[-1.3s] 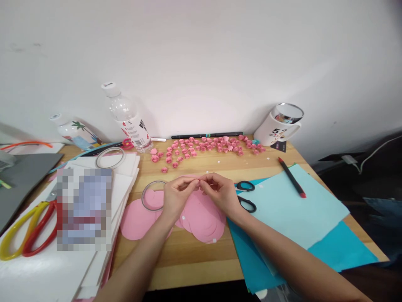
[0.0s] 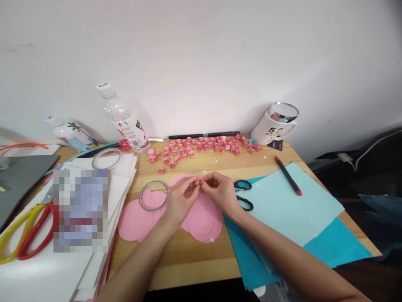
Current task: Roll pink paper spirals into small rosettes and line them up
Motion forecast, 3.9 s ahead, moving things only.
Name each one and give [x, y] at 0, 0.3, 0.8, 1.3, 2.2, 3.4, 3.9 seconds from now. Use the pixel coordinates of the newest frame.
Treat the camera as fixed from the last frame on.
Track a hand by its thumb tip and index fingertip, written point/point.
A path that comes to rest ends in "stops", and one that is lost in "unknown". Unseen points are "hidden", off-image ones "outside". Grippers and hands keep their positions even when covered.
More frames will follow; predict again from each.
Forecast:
left hand: [198, 186]/[201, 180] [197, 185]/[198, 176] [195, 184]/[195, 172] [196, 185]/[199, 180] [198, 184]/[195, 173] [196, 185]/[200, 180] [194, 185]/[200, 181]
right hand: [200, 183]/[200, 184] [200, 185]/[199, 184] [199, 186]/[199, 187] [199, 186]/[199, 186] [200, 182]/[200, 183] [229, 137]/[227, 136] [224, 139]/[223, 141]

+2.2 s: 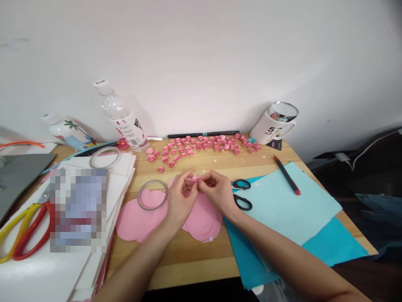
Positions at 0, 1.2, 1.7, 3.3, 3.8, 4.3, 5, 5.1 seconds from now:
small pink paper rosette: [195, 180] [194, 180] [194, 180] [193, 180] [173, 170] [180, 179] [159, 169] [162, 168]
thin roll of tape: [152, 195] [152, 195] [152, 195] [152, 195] [152, 195] [152, 195] [162, 187] [173, 186]
left hand: [197, 184]/[193, 173] [195, 184]/[199, 180] [193, 185]/[199, 180] [192, 185]/[197, 179] [174, 174]/[173, 165] [175, 184]/[180, 177] [160, 175]/[156, 164] [162, 175]/[160, 165]
right hand: [199, 182]/[199, 183] [228, 137]/[226, 136] [223, 139]/[222, 140] [223, 136]/[219, 138] [214, 180]/[211, 184] [184, 200]/[179, 204] [175, 192]/[171, 195] [184, 189]/[178, 192]

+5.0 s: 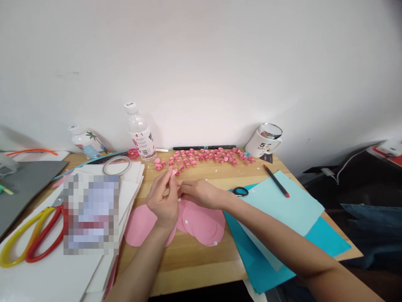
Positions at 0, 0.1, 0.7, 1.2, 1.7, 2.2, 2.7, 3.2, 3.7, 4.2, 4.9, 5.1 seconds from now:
small pink paper rosette: [173, 173] [175, 172] [186, 177] [187, 178] [182, 176] [178, 175] [177, 175] [178, 175] [181, 176] [198, 184] [196, 182] [195, 182]
thin roll of tape: [171, 192] [182, 191] [190, 185] [189, 185] [189, 187] [187, 186] [186, 185] [185, 185] [188, 188] [195, 199] stops
black-handled scissors: [239, 193] [239, 193] [239, 193] [239, 193] [239, 193] [237, 194] [212, 200] [205, 198] [225, 180] [238, 196] [236, 183] [236, 183]
left hand: [174, 178]/[172, 169] [175, 179]/[174, 169] [184, 183]/[186, 175] [184, 183]/[187, 177] [180, 183]/[183, 176] [177, 181]/[177, 174] [176, 179]/[176, 172] [177, 180]/[176, 172] [180, 182]/[181, 174] [197, 188]/[201, 182] [197, 183]/[197, 178] [196, 183]/[197, 180]
right hand: [184, 196]/[180, 199] [192, 192]/[187, 196] [196, 187]/[196, 181] [194, 190]/[196, 185] [235, 193]/[226, 186] [243, 197]/[234, 187] [208, 214]/[203, 189] [198, 206]/[202, 204] [224, 185]/[220, 184] [246, 203]/[232, 190] [226, 186]/[227, 190] [225, 186]/[227, 190]

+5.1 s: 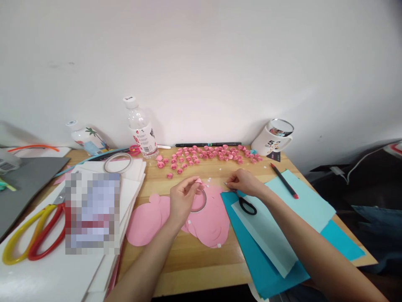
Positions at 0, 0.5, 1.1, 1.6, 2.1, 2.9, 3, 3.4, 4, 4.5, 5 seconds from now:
small pink paper rosette: [199, 181] [201, 184] [200, 182] [200, 181] [201, 181] [202, 185] [203, 185] [203, 185] stops
left hand: [200, 183]/[200, 179] [202, 184]/[202, 184] [203, 184]/[202, 182] [201, 183]/[201, 179] [203, 184]/[203, 181] [205, 187]/[204, 183] [205, 187]/[205, 184] [206, 186]/[206, 185] [205, 189]/[209, 187] stops
right hand: [230, 186]/[231, 190] [229, 184]/[230, 188] [225, 184]/[230, 190] [203, 190]/[207, 193] [203, 189]/[207, 193] [204, 187]/[208, 187] [204, 188]/[208, 189] [206, 189]/[209, 191] [208, 191]/[206, 193] stops

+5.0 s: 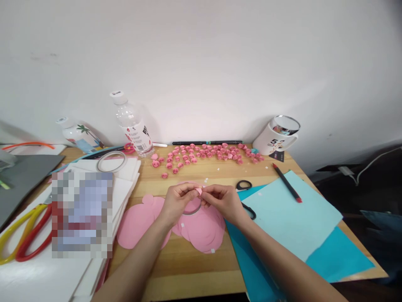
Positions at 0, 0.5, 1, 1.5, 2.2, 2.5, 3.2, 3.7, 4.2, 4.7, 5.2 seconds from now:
left hand: [200, 192]/[202, 191] [199, 191]/[200, 189] [200, 191]/[201, 189] [194, 186]/[195, 187] [204, 194]/[205, 191] [203, 192]/[203, 189] [204, 193]/[204, 188] [200, 189]/[203, 189] [200, 190]/[201, 189] [205, 194]/[204, 188] [194, 180]/[203, 190]
right hand: [200, 195]/[199, 195] [201, 194]/[198, 194] [202, 193]/[201, 195] [205, 194]/[204, 195] [207, 192]/[203, 192] [206, 194]/[199, 191] [205, 189]/[202, 189] [205, 193]/[200, 191] [202, 195]/[198, 191] [205, 192]/[203, 189] [203, 194]/[199, 187]

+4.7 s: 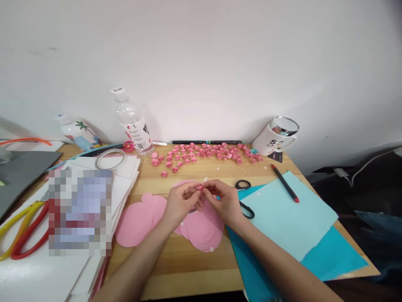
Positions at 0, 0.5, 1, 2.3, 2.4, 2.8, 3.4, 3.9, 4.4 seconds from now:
small pink paper rosette: [200, 189] [200, 186] [208, 177] hidden hidden hidden hidden hidden hidden
thin roll of tape: [191, 202] [191, 202] [191, 202] [191, 199] [191, 199] [183, 194] [177, 193] [171, 193] [171, 193]
pink paper spiral: [203, 226] [203, 226] [203, 226] [203, 226] [203, 226] [203, 226] [207, 236] [213, 184] [211, 180]
left hand: [205, 192]/[204, 187] [194, 178]/[203, 188] [192, 179]/[200, 184] [185, 191]/[193, 182] [182, 190]/[192, 181] [172, 186]/[182, 178] [165, 190]/[177, 179] [187, 179]/[197, 184] [194, 183]/[196, 184]
right hand: [205, 190]/[203, 187] [203, 193]/[199, 185] [209, 181]/[207, 178] [207, 207]/[206, 196] [205, 211]/[204, 196] [205, 218]/[205, 202] [207, 225]/[210, 220] [220, 175]/[221, 183] [212, 184]/[211, 180]

